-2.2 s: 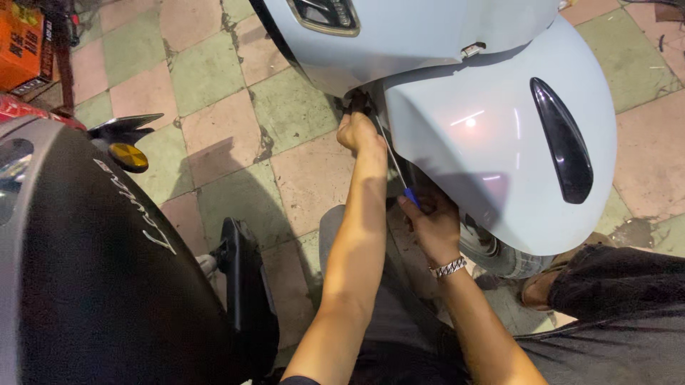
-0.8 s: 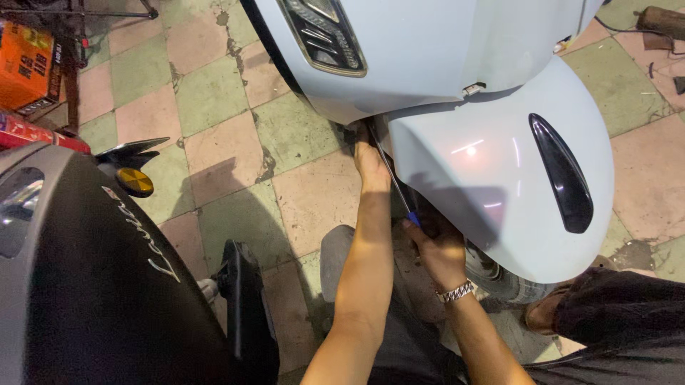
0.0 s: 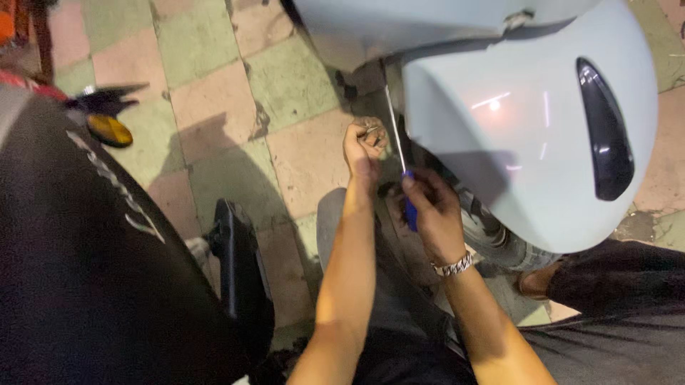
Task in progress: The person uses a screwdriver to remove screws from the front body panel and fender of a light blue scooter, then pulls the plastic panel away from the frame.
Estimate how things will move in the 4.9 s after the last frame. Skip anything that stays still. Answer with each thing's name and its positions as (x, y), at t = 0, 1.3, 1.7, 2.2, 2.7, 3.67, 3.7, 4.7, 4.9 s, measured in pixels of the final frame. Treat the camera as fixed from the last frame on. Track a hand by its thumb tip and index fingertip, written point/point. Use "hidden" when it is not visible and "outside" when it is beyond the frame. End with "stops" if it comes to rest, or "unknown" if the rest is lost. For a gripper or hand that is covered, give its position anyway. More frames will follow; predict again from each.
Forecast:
blue-handled screwdriver: (402, 160) (420, 156) (422, 159) (411, 162) stops
left hand: (363, 126)/(367, 119) (416, 149)/(421, 171) (416, 153)/(422, 169) (391, 201)/(380, 196) (396, 205)/(384, 202) (408, 210)/(391, 209) (408, 209)/(394, 206) (409, 206)/(401, 201) (409, 206)/(401, 201)
right hand: (407, 185)/(404, 180) (426, 174)/(410, 184) (432, 170)/(415, 183) (422, 166)/(395, 179) (422, 170)/(396, 185) (413, 158)/(395, 172) (413, 156)/(395, 168) (410, 151)/(396, 164) (409, 151)/(395, 164)

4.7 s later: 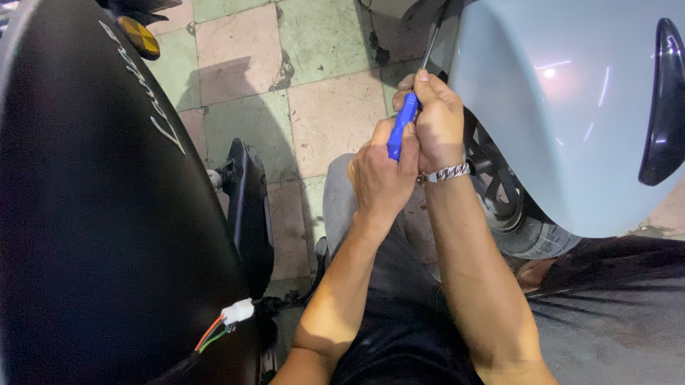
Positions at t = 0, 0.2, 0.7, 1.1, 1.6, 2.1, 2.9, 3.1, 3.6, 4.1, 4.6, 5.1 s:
blue-handled screwdriver: (421, 77) (420, 76) (419, 76) (414, 73) (415, 72) (415, 74) (417, 76) (417, 76) (422, 76) (406, 73) (416, 80) (421, 69)
left hand: (412, 125)/(404, 123) (412, 125)/(404, 123) (417, 123)/(403, 124) (411, 118)/(391, 115) (407, 120)/(404, 133) (413, 124)/(397, 132) (416, 128)/(400, 134) (413, 122)/(394, 115) (420, 116)/(397, 99) (400, 97)/(407, 101) (397, 121)/(401, 139) (399, 123)/(407, 142)
right hand: (422, 70)/(405, 85) (421, 70)/(404, 85) (425, 69)/(406, 81) (423, 59)/(404, 71) (424, 59)/(405, 74) (425, 60)/(406, 76) (426, 61)/(409, 75) (428, 61)/(410, 70) (435, 62)/(417, 70) (421, 81)/(393, 78) (410, 82)/(404, 92) (427, 91)/(407, 91)

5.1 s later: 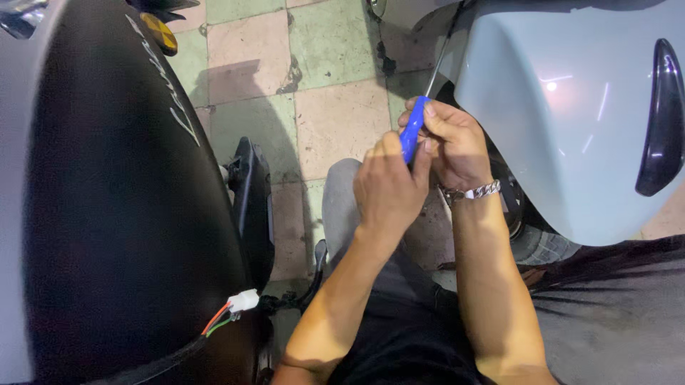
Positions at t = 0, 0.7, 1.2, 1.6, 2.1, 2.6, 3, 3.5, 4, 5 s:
blue-handled screwdriver: (429, 88) (436, 93) (428, 104) (430, 95) (436, 96) (432, 104) (435, 101) stops
left hand: (404, 137)/(409, 155) (396, 137)/(413, 155) (411, 151)/(406, 165) (400, 142)/(418, 165) (450, 145)/(426, 155) (411, 148)/(415, 166) (403, 151)/(410, 169) (396, 138)/(422, 164) (419, 149)/(398, 161) (427, 159)/(395, 168)
right hand: (432, 109)/(413, 107) (434, 104)/(415, 108) (418, 108)/(410, 117) (431, 115)/(409, 112) (437, 111)/(413, 109) (426, 114)/(416, 121) (435, 116)/(417, 117) (430, 110)/(417, 118) (432, 115)/(413, 108) (433, 114)/(415, 113)

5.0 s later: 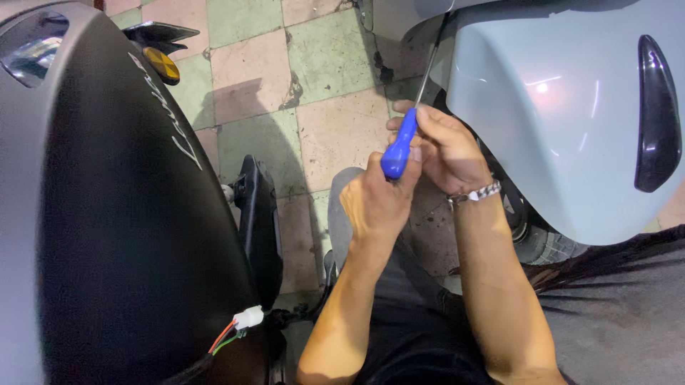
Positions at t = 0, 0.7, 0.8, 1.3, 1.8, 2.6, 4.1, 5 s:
blue-handled screwdriver: (418, 96) (415, 105) (414, 105) (411, 114) (423, 133) (446, 135) hidden hidden
light blue scooter front panel: (412, 12) (412, 12) (412, 12) (412, 12) (412, 12) (412, 12) (412, 12) outside
left hand: (418, 156)/(389, 167) (389, 143)/(400, 162) (406, 156)/(395, 169) (368, 151)/(395, 162) (407, 58)/(410, 56) outside (233, 17)/(235, 8) outside
right hand: (419, 112)/(403, 113) (417, 120)/(402, 121) (413, 116)/(405, 125) (404, 121)/(397, 130) (406, 159)/(412, 160) (439, 166)/(441, 166) (449, 194)/(438, 185) unknown

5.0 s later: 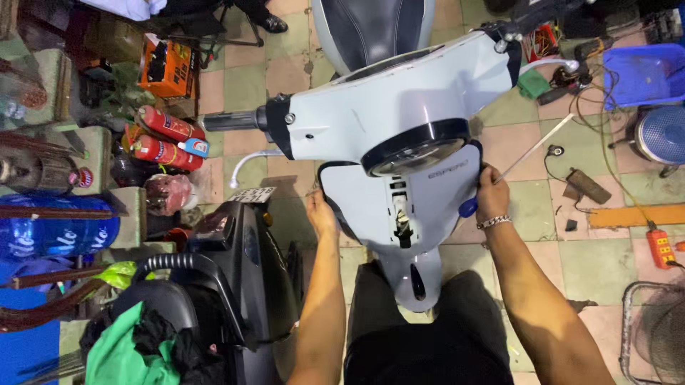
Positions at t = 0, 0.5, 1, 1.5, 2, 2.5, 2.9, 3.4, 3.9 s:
blue-handled screwdriver: (514, 166) (501, 153) (477, 182) (350, 232) (327, 198) (333, 207) (355, 228) (373, 337) (401, 289)
light blue scooter front panel: (401, 205) (400, 191) (394, 197) (387, 194) (381, 193) (386, 204) (380, 228) (408, 281) (415, 296)
left hand: (317, 190)/(321, 186) (313, 180)/(317, 178) (311, 185)/(321, 185) (321, 181)/(325, 190) (319, 184)/(322, 182) (318, 206)/(324, 209) (308, 213)/(316, 223) (323, 263)/(328, 278) (370, 242)/(368, 232)
right hand: (486, 173)/(480, 170) (482, 157)/(469, 164) (478, 161)/(473, 164) (370, 236)/(347, 216) (307, 205)/(311, 195) (341, 212)/(329, 182) (378, 228)/(350, 203) (391, 333)/(363, 300) (417, 307)/(400, 283)

